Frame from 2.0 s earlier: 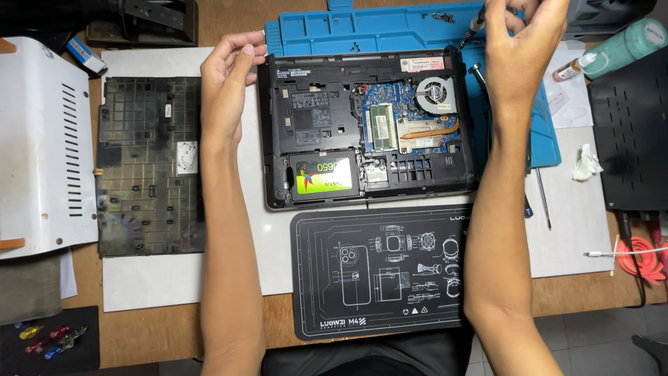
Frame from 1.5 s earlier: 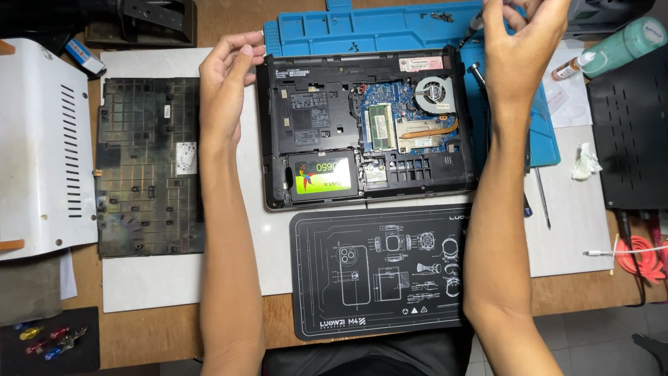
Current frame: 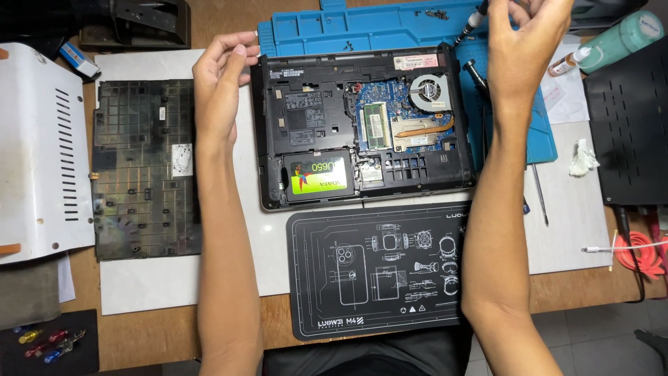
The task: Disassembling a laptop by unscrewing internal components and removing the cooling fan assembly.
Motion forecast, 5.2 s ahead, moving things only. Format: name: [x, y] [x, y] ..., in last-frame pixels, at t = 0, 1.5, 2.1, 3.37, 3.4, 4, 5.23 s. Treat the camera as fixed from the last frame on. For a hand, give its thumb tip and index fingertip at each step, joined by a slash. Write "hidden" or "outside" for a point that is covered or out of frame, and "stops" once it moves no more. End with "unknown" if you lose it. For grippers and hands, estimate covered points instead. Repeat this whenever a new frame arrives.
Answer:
black and silver precision screwdriver: [477, 17] [478, 15] [490, 6] [385, 28] [383, 29] [366, 44] [259, 160]
left hand: [242, 47]/[256, 40] [244, 48]/[257, 39] [257, 48]/[272, 41] [346, 74]/[346, 82] [344, 74]/[343, 82] [341, 90]/[324, 73] [219, 41]/[211, 39]
right hand: outside outside outside outside outside outside [255, 176]/[250, 157]

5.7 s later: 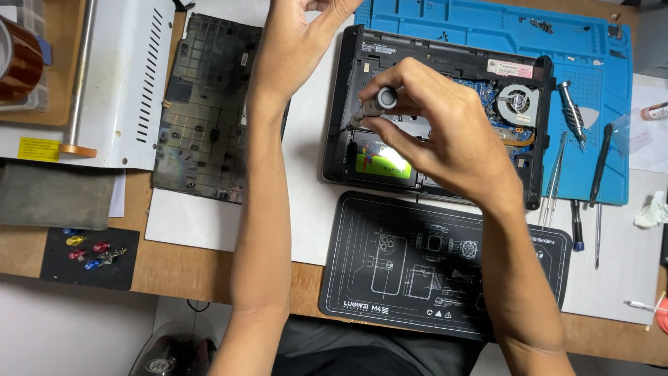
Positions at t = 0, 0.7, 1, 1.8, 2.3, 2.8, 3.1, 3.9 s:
black and silver precision screwdriver: [374, 107] [352, 157] [350, 156] [352, 160] [345, 168] stops
right hand: [364, 120]/[367, 102] [349, 176]/[344, 155] [340, 171]/[341, 154] [338, 169]/[348, 150] [322, 183]/[350, 156] [361, 166]/[329, 150] [338, 180]/[331, 152] [348, 172]/[328, 154]

